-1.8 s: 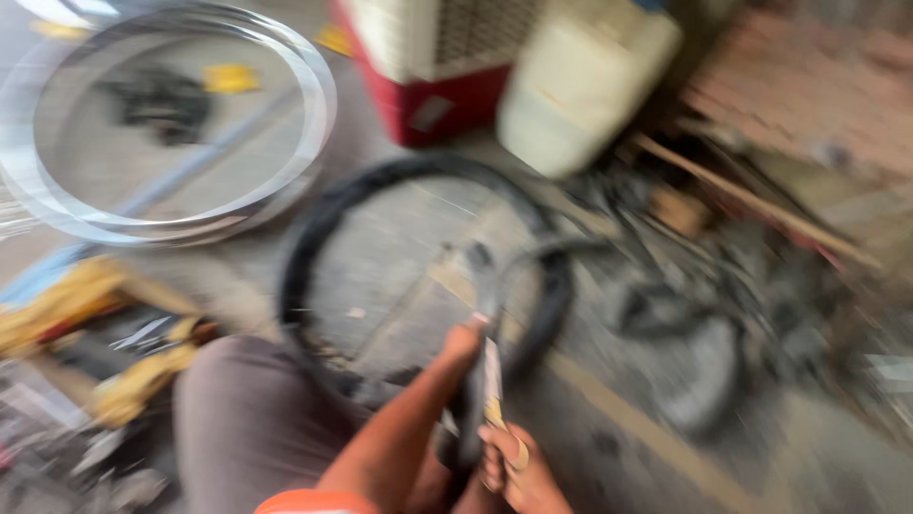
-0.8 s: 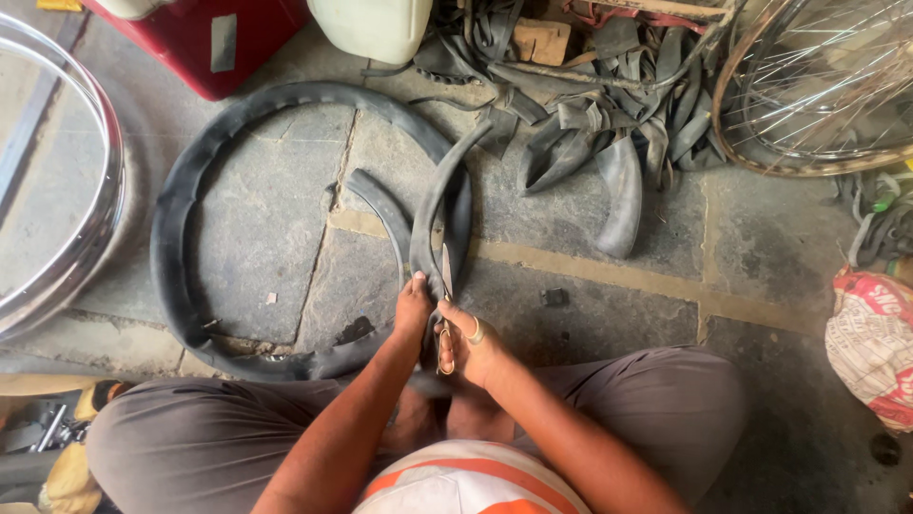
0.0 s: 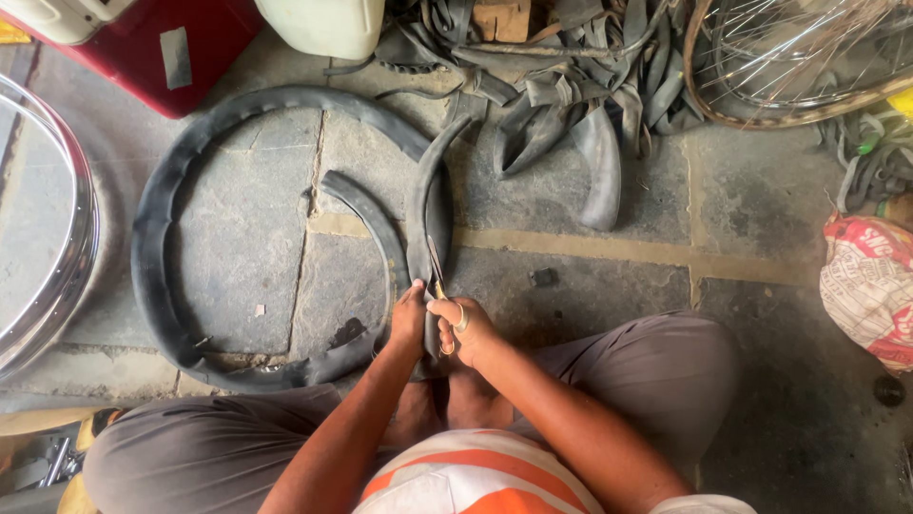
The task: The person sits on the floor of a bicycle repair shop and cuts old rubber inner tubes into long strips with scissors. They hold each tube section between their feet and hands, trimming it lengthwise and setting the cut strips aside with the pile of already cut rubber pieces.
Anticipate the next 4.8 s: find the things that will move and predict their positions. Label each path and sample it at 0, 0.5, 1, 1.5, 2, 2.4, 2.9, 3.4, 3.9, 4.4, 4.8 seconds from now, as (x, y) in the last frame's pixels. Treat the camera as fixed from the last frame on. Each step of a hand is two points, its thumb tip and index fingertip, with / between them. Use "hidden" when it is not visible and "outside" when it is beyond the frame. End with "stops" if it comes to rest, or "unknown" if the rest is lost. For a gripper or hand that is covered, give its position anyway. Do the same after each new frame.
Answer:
brass-handled scissors: (438, 288) (442, 315) (465, 306) (458, 322) (460, 307) (433, 303) (429, 333) (440, 325) (441, 326) (446, 316) (444, 312)
open-ended grey inner tube length: (422, 278) (415, 278) (443, 278) (436, 293) (438, 298) (408, 299) (398, 305) (414, 302) (424, 306) stops
left hand: (418, 280)/(431, 287) (410, 221)/(426, 254) (427, 231)/(439, 235) (413, 246)/(426, 251) (423, 263)/(434, 267) (389, 264)/(400, 265) (373, 248)/(393, 268) (394, 237)/(406, 242) (393, 250)/(411, 252) (407, 268)/(427, 280) (410, 274)/(431, 288)
right hand: (431, 303)/(440, 314) (443, 338)/(445, 344) (462, 328)/(466, 345) (452, 345)/(467, 364) (452, 326)/(461, 345) (436, 321)/(451, 338) (428, 340)/(453, 361) (441, 341)/(450, 362) (438, 347)/(452, 366) (443, 332)/(443, 348) (438, 331)/(445, 345)

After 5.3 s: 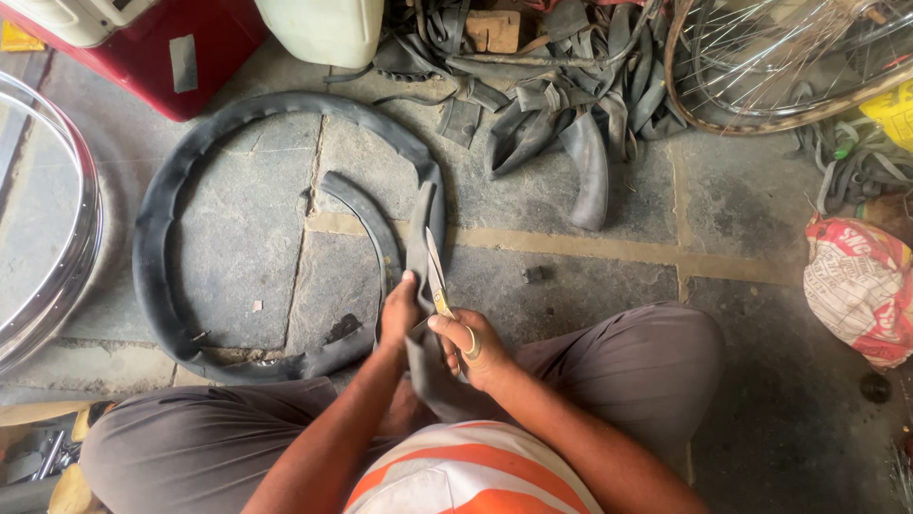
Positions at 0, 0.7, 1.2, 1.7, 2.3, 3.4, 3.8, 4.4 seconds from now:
brass-handled scissors: (439, 300) (437, 303) (430, 309) (430, 320) (444, 298) (500, 274) (489, 270) (489, 270)
open-ended grey inner tube length: (424, 307) (409, 299) (417, 300) (419, 310) (423, 364) (366, 335) (377, 344) (300, 202)
left hand: (402, 270)/(426, 285) (382, 194)/(406, 205) (395, 226)/(409, 235) (401, 240)/(414, 255) (417, 258)/(428, 271) (354, 269)/(308, 249) (382, 329)/(340, 316) (243, 222)/(240, 226)
right hand: (436, 319)/(443, 330) (437, 332)/(443, 342) (438, 329)/(436, 344) (430, 337)/(440, 351) (436, 319)/(440, 335) (508, 289)/(517, 274) (424, 381)/(417, 344) (327, 224)/(310, 212)

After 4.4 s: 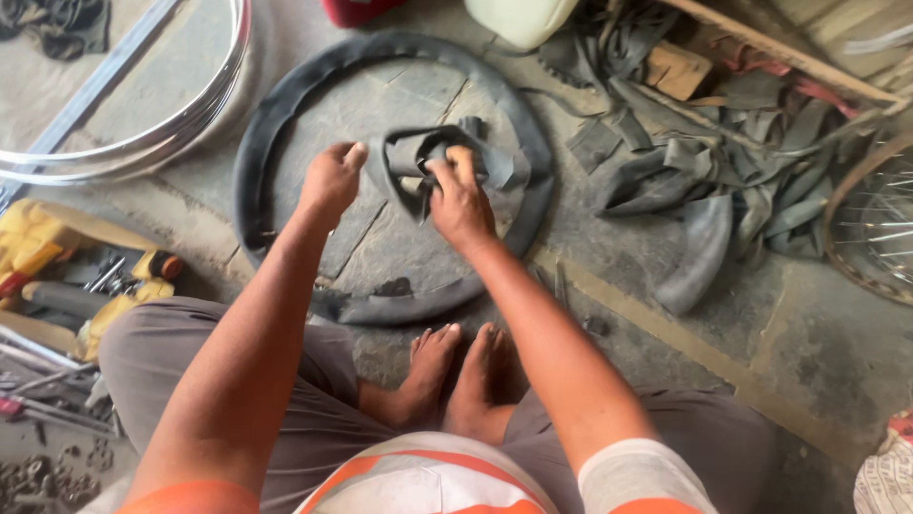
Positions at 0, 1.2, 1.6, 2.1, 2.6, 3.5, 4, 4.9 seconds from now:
brass-handled scissors: (564, 300) (565, 301) (561, 271) (460, 342) (448, 336) (562, 344) (493, 355) (490, 347)
open-ended grey inner tube length: (425, 160) (425, 183) stops
dark full-length inner tube: (425, 47) (480, 67) (452, 65) (479, 98) (498, 113) (605, 170) (579, 155) (578, 159)
small metal valve stem: hidden (310, 230) (332, 223) (411, 275) (428, 296) hidden hidden (493, 313)
left hand: (363, 153)/(355, 154) (290, 227)/(300, 233) (326, 223)/(332, 223) (399, 277)/(397, 268) (414, 295)/(415, 295) (516, 265)/(511, 265) (450, 291)/(445, 289) (460, 312)/(459, 308)
right hand: (440, 193)/(432, 175) (551, 328)/(569, 319) (548, 304)/(558, 299) (446, 381)/(471, 349) (437, 370)/(449, 349) (521, 378)/(542, 361) (476, 399)/(490, 379) (483, 375)/(496, 360)

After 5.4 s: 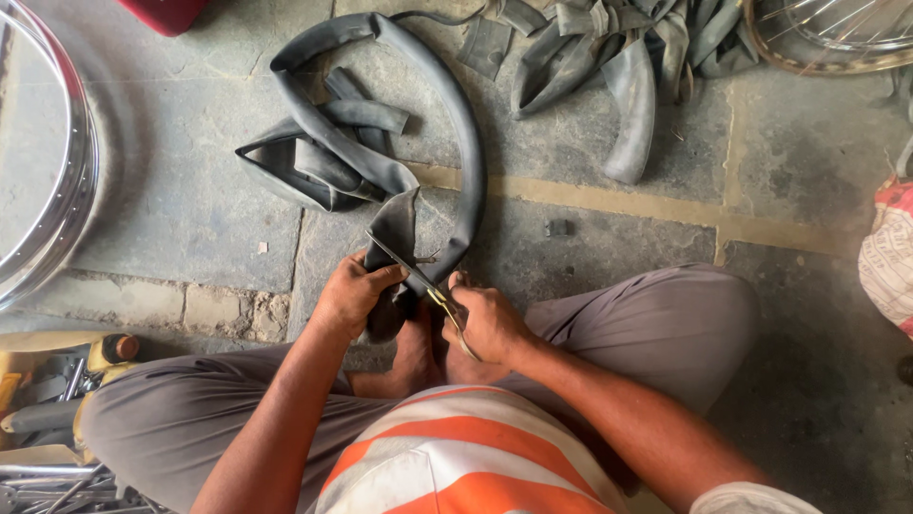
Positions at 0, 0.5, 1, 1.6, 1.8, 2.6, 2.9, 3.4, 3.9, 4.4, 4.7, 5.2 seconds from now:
brass-handled scissors: (437, 296) (435, 296) (437, 294) (428, 214) (416, 231) (463, 270) (459, 271) (457, 274) (463, 267) (493, 235) (449, 216) (433, 241)
small metal valve stem: (425, 260) (424, 265) (427, 262) hidden hidden (433, 240) (429, 246) (431, 246) (432, 242) (414, 250) (415, 248) (419, 244)
left hand: (404, 271)/(404, 264) (407, 275)/(406, 274) (399, 269)/(398, 266) (400, 278)/(402, 282) (406, 285)/(408, 290) (415, 265)/(418, 269) (410, 275)/(414, 279) (410, 269)/(414, 281) (404, 266)/(417, 265) (396, 262)/(400, 267) (423, 276)/(430, 280) (436, 306)/(437, 317)
right hand: (449, 320)/(456, 303) (430, 330)/(447, 301) (449, 326)/(458, 303) (407, 252)/(410, 242) (419, 248)/(410, 257) (454, 319)/(477, 264) (463, 300)/(472, 262) (468, 294)/(472, 276) (469, 287)/(475, 258) (459, 277)/(468, 255) (431, 257)/(433, 241) (440, 263)/(424, 273)

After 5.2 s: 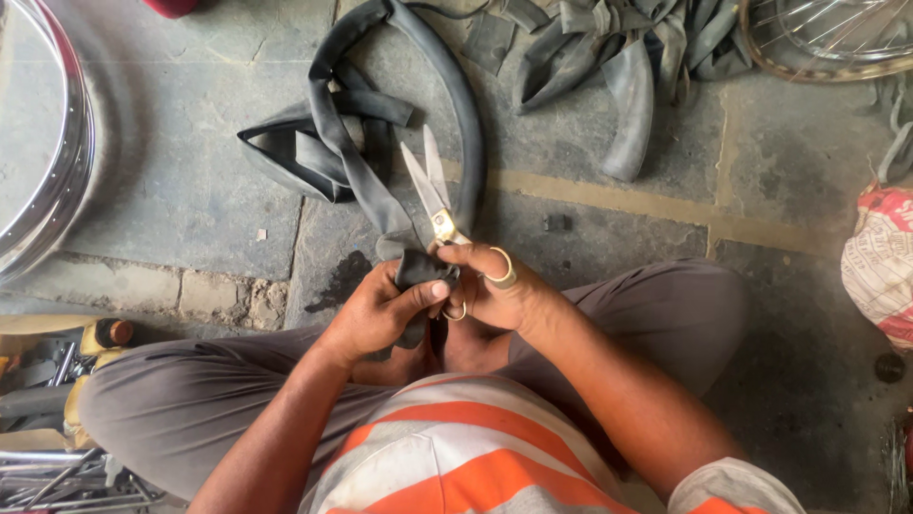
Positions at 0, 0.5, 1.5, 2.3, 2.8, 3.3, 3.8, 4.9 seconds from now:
brass-handled scissors: (442, 224) (489, 235) (478, 256) (472, 268) (466, 270) (450, 257) (447, 262) (455, 277)
dark full-length inner tube: (439, 54) (435, 48) (434, 53) (438, 53) (434, 52) (403, 47) (412, 54) (431, 41)
small metal valve stem: (427, 228) (431, 223) (456, 239) (449, 232) (451, 242) hidden hidden hidden
left hand: (445, 287)/(445, 299) (423, 249)/(432, 259) (439, 263)/(436, 278) (424, 259)/(434, 274) (429, 271)/(436, 285) (422, 256)/(430, 257) (427, 260)/(411, 263) (428, 248)/(446, 226)
right hand: (449, 246)/(432, 256) (479, 284)/(503, 236) (473, 314)/(491, 232) (491, 287)/(488, 262) (479, 291)/(479, 259) (468, 292)/(469, 268) (460, 304)/(470, 283) (451, 317)/(451, 312)

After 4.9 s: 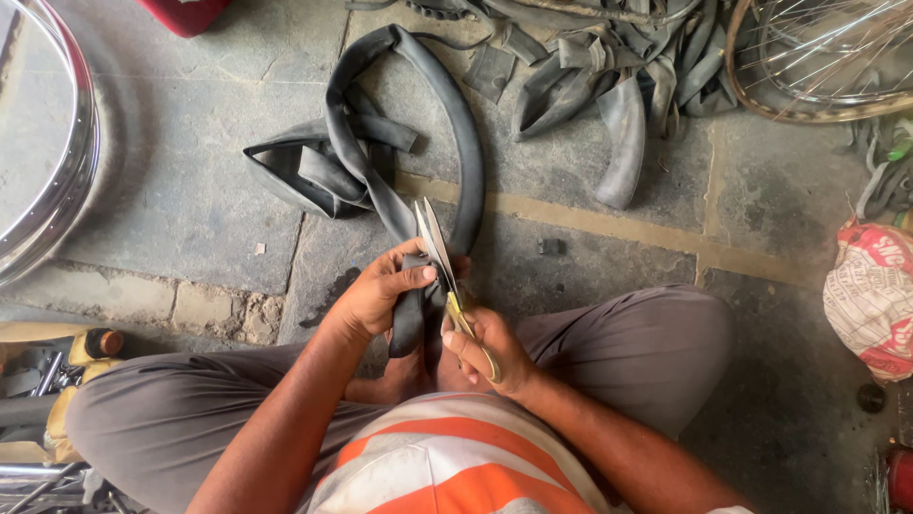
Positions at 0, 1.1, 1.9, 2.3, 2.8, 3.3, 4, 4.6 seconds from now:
brass-handled scissors: (452, 298) (477, 290) (470, 295) (488, 282) (473, 291) (478, 294) (479, 299) (526, 255)
left hand: (428, 270)/(446, 249) (424, 273)/(424, 262) (426, 283)/(429, 272) (417, 265)/(424, 256) (425, 275)/(434, 273) (413, 268)/(429, 267) (427, 278)/(437, 289) (414, 274)/(420, 266)
right hand: (448, 338)/(447, 333) (469, 338)/(487, 288) (462, 342)/(475, 300) (474, 312)/(486, 291) (462, 342)/(480, 288) (479, 319)/(488, 299) (475, 342)/(489, 290) (494, 299)/(509, 283)

